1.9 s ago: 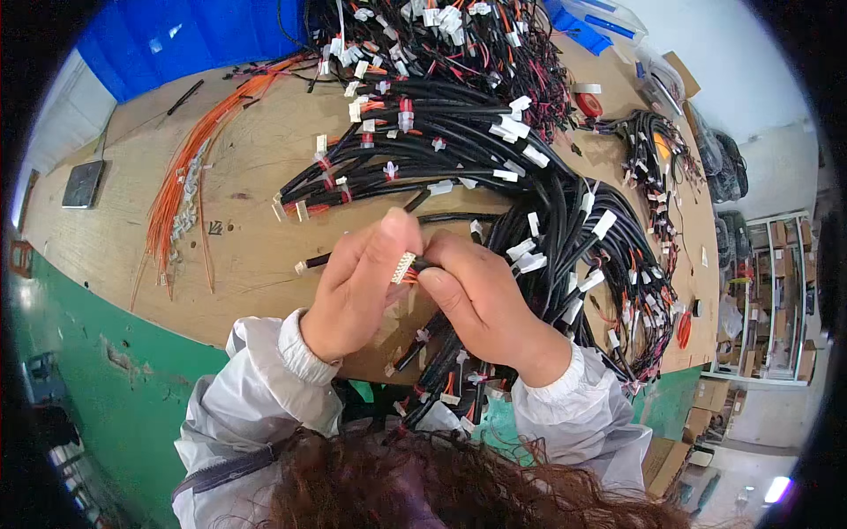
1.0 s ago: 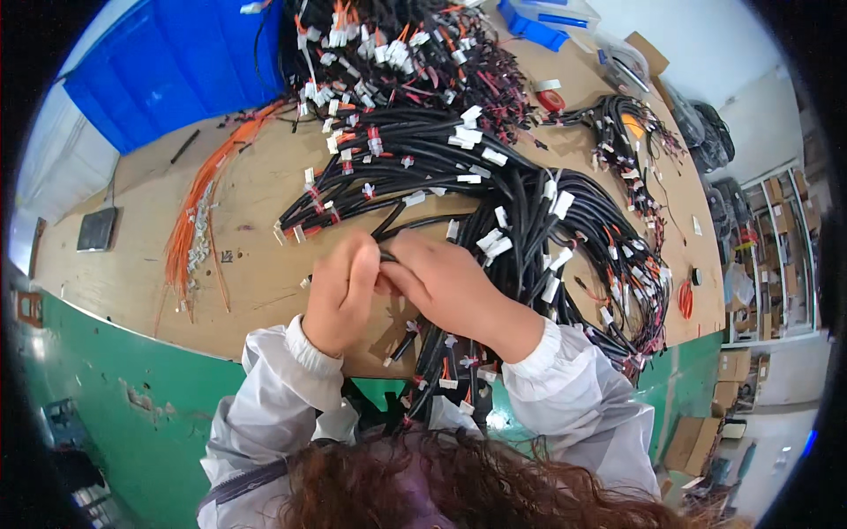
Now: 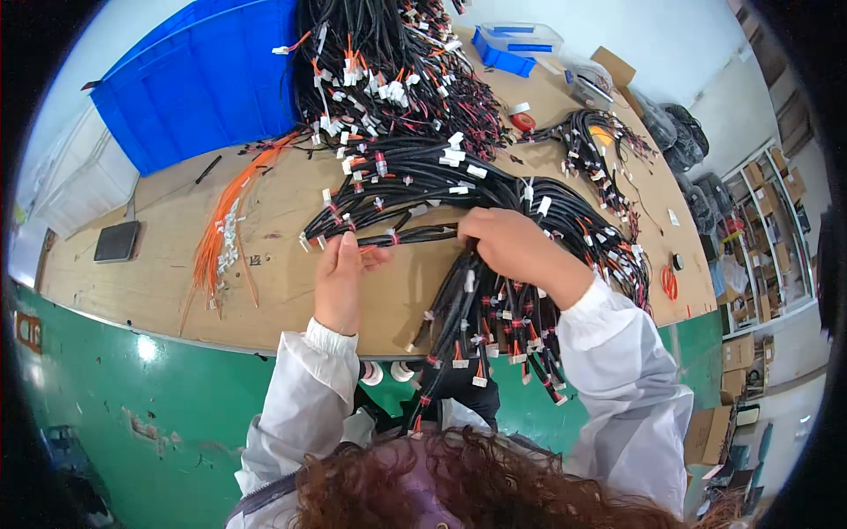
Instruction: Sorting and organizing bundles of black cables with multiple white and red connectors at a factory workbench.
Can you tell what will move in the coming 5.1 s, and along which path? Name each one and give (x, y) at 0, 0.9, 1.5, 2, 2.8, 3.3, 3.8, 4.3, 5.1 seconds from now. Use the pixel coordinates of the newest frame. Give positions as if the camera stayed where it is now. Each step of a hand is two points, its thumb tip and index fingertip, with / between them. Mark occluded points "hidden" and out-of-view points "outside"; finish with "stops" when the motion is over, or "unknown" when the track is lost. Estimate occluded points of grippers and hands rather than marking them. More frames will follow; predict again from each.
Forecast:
black cable with white connectors: hidden (362, 260) (362, 260) (362, 260) (388, 236) (398, 250) (398, 253) (402, 251) (366, 254)
left hand: (346, 235)/(366, 245) (437, 355)/(434, 341) (437, 353)/(433, 321) (451, 368)/(444, 303) (345, 212)/(350, 251) (358, 221)/(346, 267) (363, 226)/(368, 260) (372, 234)/(378, 279) (321, 247)/(341, 277)
right hand: (482, 239)/(469, 239) (438, 236)/(425, 210) (474, 283)/(463, 276) (517, 272)/(511, 269) (397, 250)/(387, 233) (409, 261)/(395, 252) (404, 263)/(407, 255) (397, 257)/(403, 257) (439, 253)/(432, 209)

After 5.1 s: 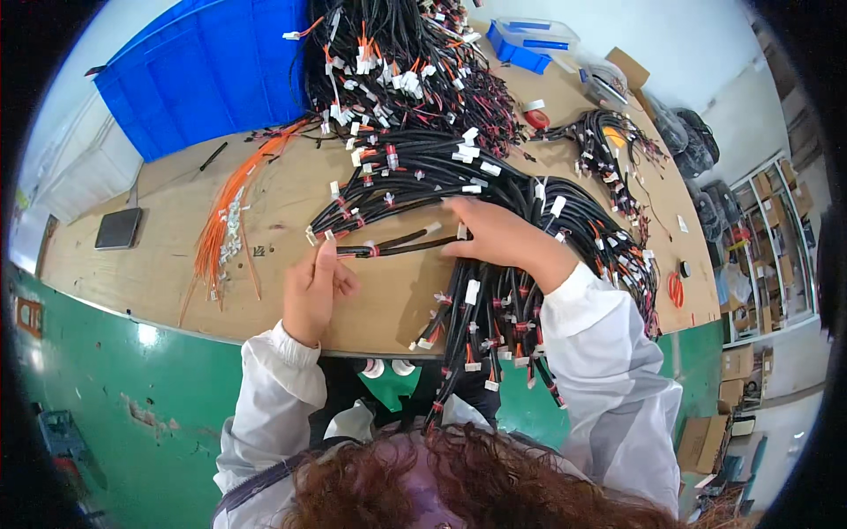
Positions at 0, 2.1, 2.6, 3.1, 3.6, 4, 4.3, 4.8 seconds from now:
black cable with white connectors: (372, 249) (362, 219) hidden hidden hidden hidden hidden hidden
black cable with white connectors: hidden hidden (409, 229) (414, 235) (413, 238) (410, 234) (426, 238) (401, 236)
left hand: (326, 241)/(346, 272) (362, 264)/(359, 250) (382, 201)/(399, 227) (385, 207)/(403, 232) (384, 209)/(402, 238) (387, 214)/(394, 230) (392, 226)/(401, 246) (382, 239)/(369, 254)
right hand: (447, 251)/(440, 205) (401, 222)/(409, 204) (418, 236)/(418, 229) (419, 242)/(418, 235) (420, 245)/(419, 240) (417, 244)/(420, 238) (414, 247)/(422, 245) (408, 249)/(409, 209)

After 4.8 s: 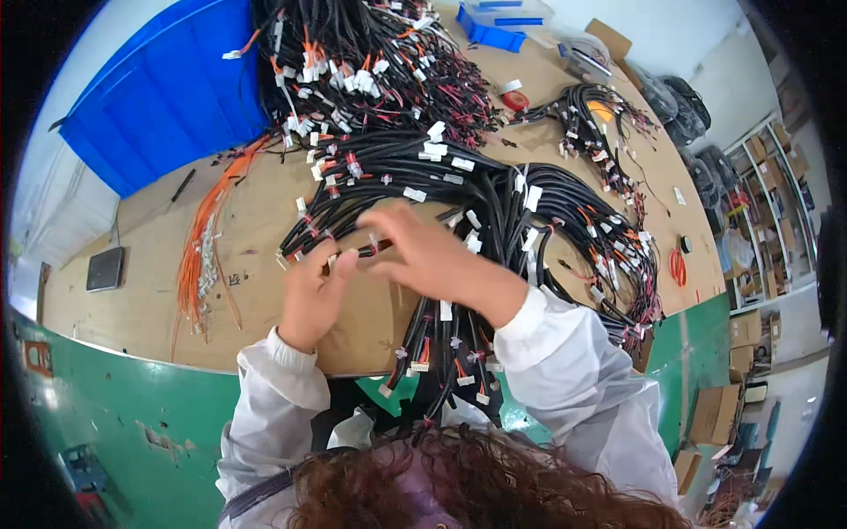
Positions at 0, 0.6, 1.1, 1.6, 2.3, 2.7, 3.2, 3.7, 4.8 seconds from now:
black cable with white connectors: (371, 247) (356, 223) hidden hidden hidden hidden hidden hidden hidden
black cable with white connectors: hidden hidden (394, 289) (414, 304) hidden hidden hidden hidden hidden
left hand: (350, 253)/(341, 269) (318, 226)/(329, 253) (386, 316)/(379, 294) (305, 276)/(294, 253) (317, 228)/(325, 224) (321, 209)/(336, 219) (319, 208)/(333, 225) (318, 206)/(337, 227) (336, 222)/(336, 234)
right hand: (380, 260)/(376, 217) (455, 210)/(460, 199) (416, 279)/(412, 261) (471, 274)/(467, 263) (337, 252)/(341, 235) (343, 248)/(337, 239) (343, 253)/(343, 242) (344, 254)/(342, 243) (349, 237)/(346, 235)

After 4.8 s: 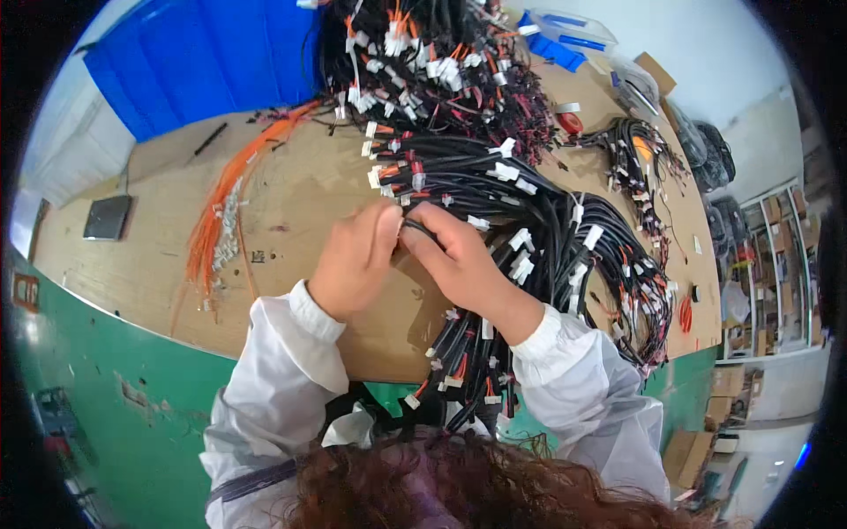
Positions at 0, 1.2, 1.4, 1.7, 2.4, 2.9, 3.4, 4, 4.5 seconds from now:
black cable with white connectors: hidden (351, 257) (351, 257) (351, 257) (348, 253) (334, 234) (415, 274) (440, 282) (440, 286)
left hand: (397, 219)/(390, 230) (421, 369)/(429, 359) (422, 376)/(426, 365) (417, 374)/(420, 364) (338, 282)/(323, 264) (319, 254)/(304, 248) (391, 244)/(403, 279) (415, 230)/(429, 287) (416, 232)/(416, 298)
right hand: (406, 237)/(401, 233) (470, 243)/(477, 245) (442, 248)/(462, 239) (445, 248)/(463, 244) (475, 276)/(478, 267) (488, 288)/(487, 280) (419, 298)/(425, 284) (434, 302)/(440, 302) (433, 304)/(439, 304)

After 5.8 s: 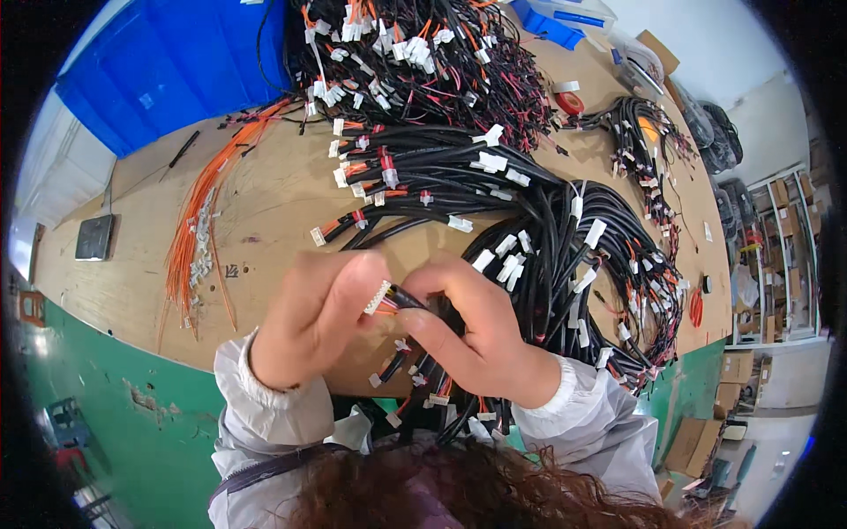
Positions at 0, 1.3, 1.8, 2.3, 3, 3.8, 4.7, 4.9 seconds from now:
black cable with white connectors: (406, 300) (423, 287) (352, 180) (362, 231) (368, 293) (335, 267) hidden hidden
left hand: (376, 265)/(385, 307) (397, 277)/(383, 293) (288, 141)/(307, 184) (276, 190)/(287, 234) (284, 275)/(301, 303) (305, 306)/(287, 300) (356, 224)/(375, 267) (355, 229)/(376, 276)
right hand: (408, 320)/(412, 297) (403, 299)/(411, 286) (441, 244)/(432, 221) (427, 342)/(398, 321) (452, 384)/(430, 369) (404, 322)/(410, 310) (375, 295)/(382, 269) (376, 302)/(387, 278)

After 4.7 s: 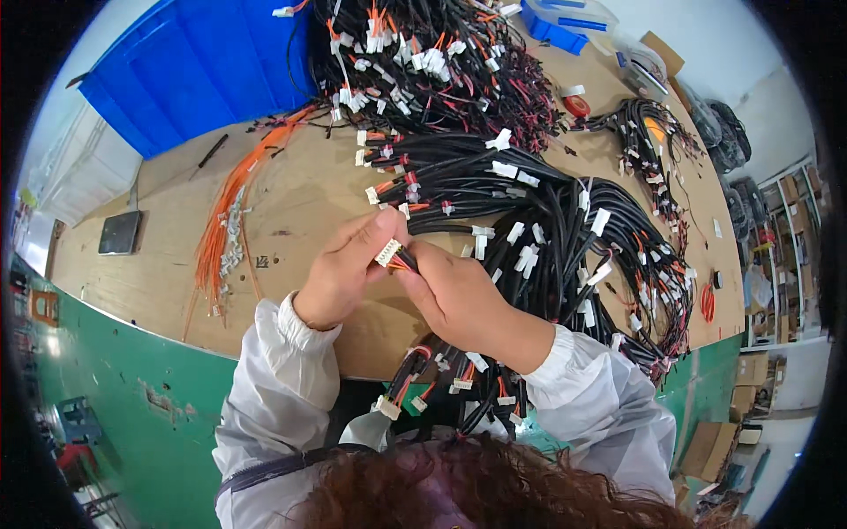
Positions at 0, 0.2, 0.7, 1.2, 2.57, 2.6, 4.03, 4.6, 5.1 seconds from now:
black cable with white connectors: (409, 262) (413, 270) (410, 273) (420, 277) (389, 243) (394, 255) stops
left hand: (384, 211)/(400, 252) (383, 216)/(401, 259) (380, 228)/(394, 266) (392, 251)/(402, 279) (325, 254)/(357, 267) (343, 279)/(365, 282) (418, 362)/(426, 299) (476, 372)/(509, 322) (363, 266)/(352, 259)
right hand: (400, 278)/(406, 256) (401, 285)/(410, 264) (400, 286)/(409, 268) (415, 286)/(412, 279) (480, 219)/(468, 210) (487, 218)/(471, 212) (485, 330)/(484, 320) (476, 234)/(466, 203) (405, 255)/(399, 236)

